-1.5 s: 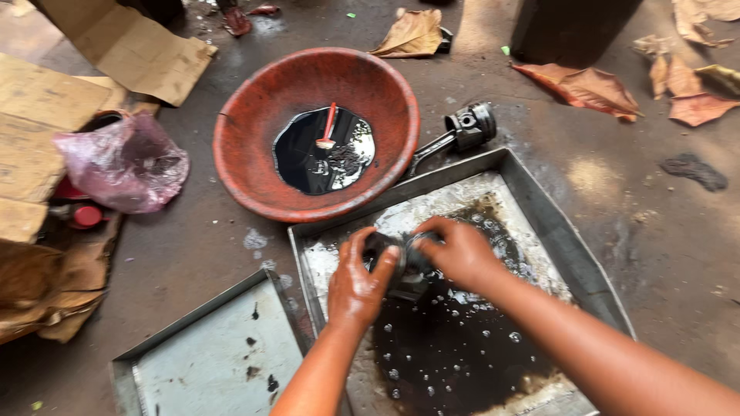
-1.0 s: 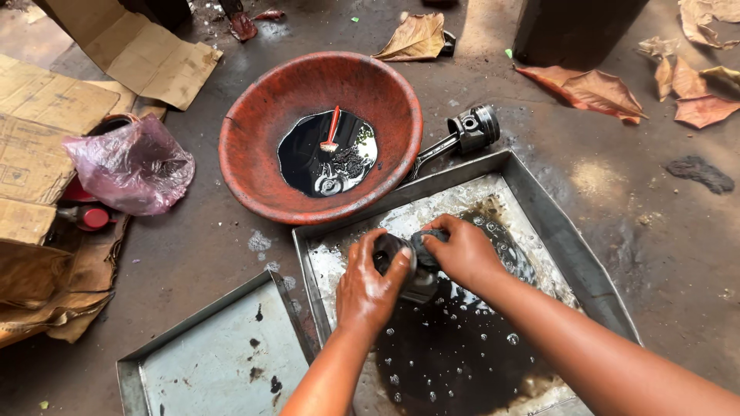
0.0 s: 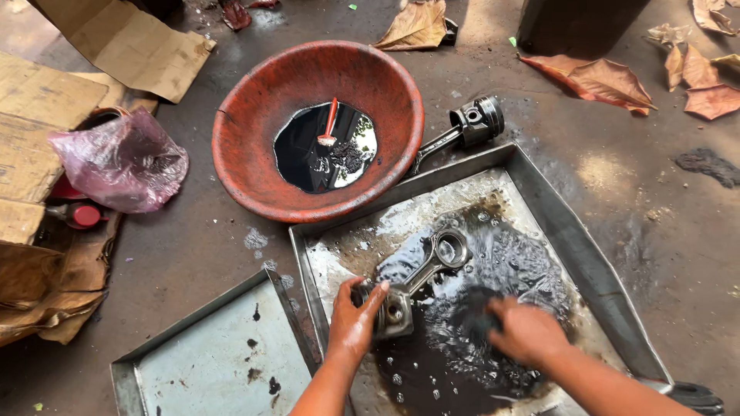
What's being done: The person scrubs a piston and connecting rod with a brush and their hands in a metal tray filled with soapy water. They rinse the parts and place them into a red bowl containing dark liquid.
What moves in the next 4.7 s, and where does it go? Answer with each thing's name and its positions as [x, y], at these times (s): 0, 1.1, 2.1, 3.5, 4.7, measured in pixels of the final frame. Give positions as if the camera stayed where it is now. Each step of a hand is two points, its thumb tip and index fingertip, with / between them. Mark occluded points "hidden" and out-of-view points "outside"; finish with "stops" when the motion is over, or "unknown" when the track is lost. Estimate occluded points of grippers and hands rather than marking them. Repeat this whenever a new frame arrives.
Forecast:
metal piston with connecting rod: [412, 287] [416, 313] [419, 313] [436, 287] [433, 319]
dark scouring pad: [479, 312] [437, 290] [434, 288] [511, 308] [518, 269]
left hand: [385, 288]/[361, 282] [423, 366]/[376, 321] [420, 372]/[388, 313] [443, 303]/[407, 272] [442, 337]/[412, 299]
right hand: [495, 336]/[496, 311] [431, 301]/[432, 284] [428, 301]/[430, 291] [505, 325]/[507, 289] [527, 233]/[502, 241]

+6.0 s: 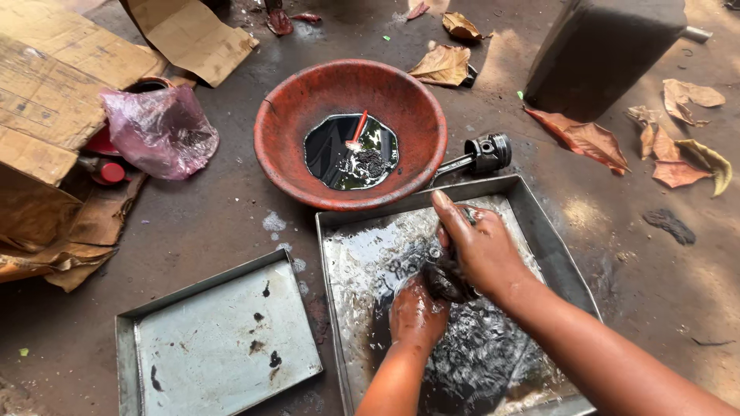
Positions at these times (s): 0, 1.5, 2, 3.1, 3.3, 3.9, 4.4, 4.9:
metal piston with connecting rod: [449, 277] [421, 261] [421, 263] [442, 271] [445, 276] [451, 264] [447, 271] [443, 270]
dark scouring pad: [453, 257] [504, 300] [487, 303] [441, 237] [444, 235] [453, 227] [446, 237] [442, 237]
left hand: [444, 295]/[433, 274] [396, 237]/[373, 232] [400, 228]/[366, 235] [411, 213]/[420, 226] [421, 214]/[415, 223] [437, 217]/[426, 222] [434, 219]/[425, 222] [420, 224]/[418, 229]
right hand: [439, 204]/[450, 245] [508, 312]/[517, 287] [486, 322]/[487, 286] [434, 234]/[435, 220] [443, 228]/[445, 223] [449, 217]/[446, 215] [443, 225]/[445, 223] [437, 237]/[437, 223]

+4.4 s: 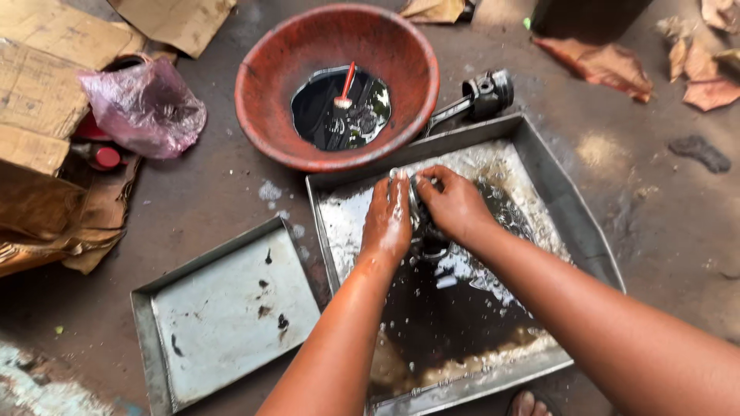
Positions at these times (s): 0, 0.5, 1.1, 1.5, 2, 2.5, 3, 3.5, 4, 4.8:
metal piston with connecting rod: [423, 226] [422, 225] [401, 235] [404, 222] [383, 225] [380, 229] [379, 224] [375, 225] [383, 225] [410, 223]
dark scouring pad: [423, 190] [416, 190] [406, 207] [424, 215] [406, 227] [401, 219] [409, 219] [373, 192] [406, 213] [377, 222]
left hand: [403, 172]/[400, 176] [390, 179]/[395, 184] [381, 181]/[385, 189] [398, 186]/[380, 195] [367, 191]/[372, 202] [380, 215]/[376, 207] [377, 205]/[352, 207] [345, 190]/[368, 224] [353, 189]/[365, 226] [343, 176]/[381, 204]
right hand: [418, 177]/[423, 174] [408, 192]/[411, 176] [406, 218]/[414, 194] [428, 221]/[424, 205] [409, 233]/[410, 222] [409, 224]/[400, 214] [413, 222]/[404, 210] [384, 202]/[377, 193] [391, 197]/[393, 193] [365, 231]/[371, 206]

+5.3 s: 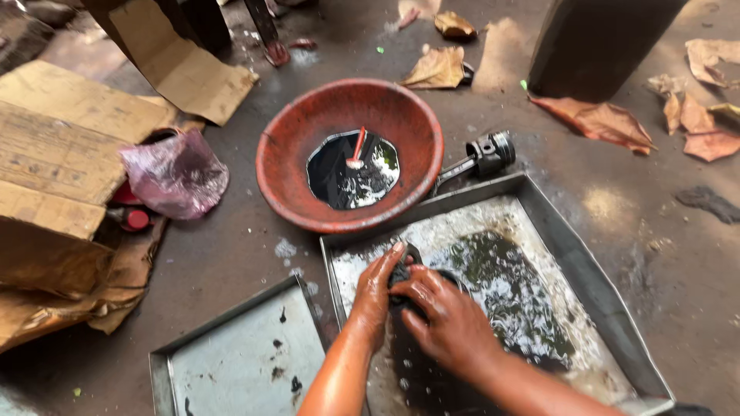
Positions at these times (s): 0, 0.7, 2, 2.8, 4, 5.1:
dark scouring pad: [402, 273] [411, 269] [487, 354] [493, 345] [419, 280] [428, 256]
left hand: [396, 245]/[413, 256] [394, 252]/[403, 272] [396, 250]/[388, 255] [378, 248]/[392, 256] [383, 243]/[413, 249] [382, 234]/[434, 238]
right hand: [401, 310]/[398, 284] [417, 309]/[412, 286] [489, 367]/[485, 333] [501, 359]/[494, 333] [414, 286]/[410, 265] [435, 255]/[430, 218]

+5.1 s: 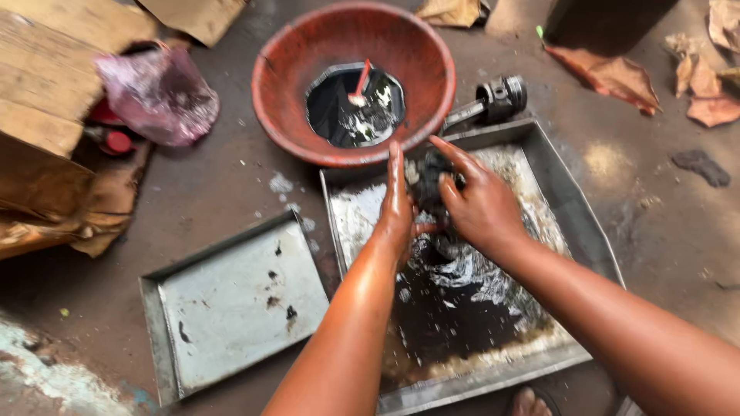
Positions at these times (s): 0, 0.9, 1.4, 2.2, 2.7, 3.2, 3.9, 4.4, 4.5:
metal piston with connecting rod: [430, 213] [449, 218] [466, 212] [472, 196] [471, 195] [487, 186] [485, 197] [490, 184] [490, 186]
dark scouring pad: [435, 180] [496, 149] [482, 135] [502, 135] [489, 138] [506, 175] [505, 210] hidden hidden
left hand: [391, 151]/[440, 165] [423, 152]/[435, 165] [457, 174]/[466, 176] [475, 152]/[487, 170] [487, 182]/[481, 191] [487, 186]/[481, 189] [481, 203]/[466, 197] [502, 207]/[476, 195] [500, 212]/[474, 197]
right hand: [443, 179]/[441, 141] [516, 95]/[480, 129] [457, 120]/[456, 120] [486, 99]/[481, 130] [484, 81]/[480, 133] [477, 162]/[497, 182] [486, 161]/[475, 169] [505, 164]/[498, 145] [504, 166]/[498, 150]

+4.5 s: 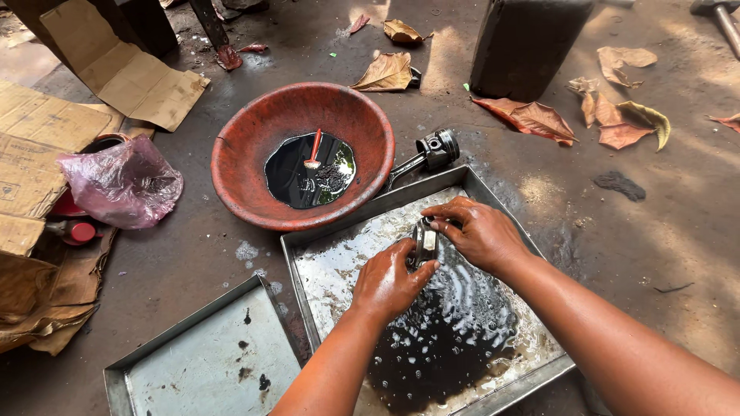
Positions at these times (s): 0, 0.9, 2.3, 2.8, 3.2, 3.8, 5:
left hand: [437, 265]/[416, 254] [426, 274]/[420, 255] [432, 265]/[411, 275] [432, 269]/[416, 265] [431, 267]/[418, 257] [431, 262]/[416, 259] [431, 267]/[419, 268]

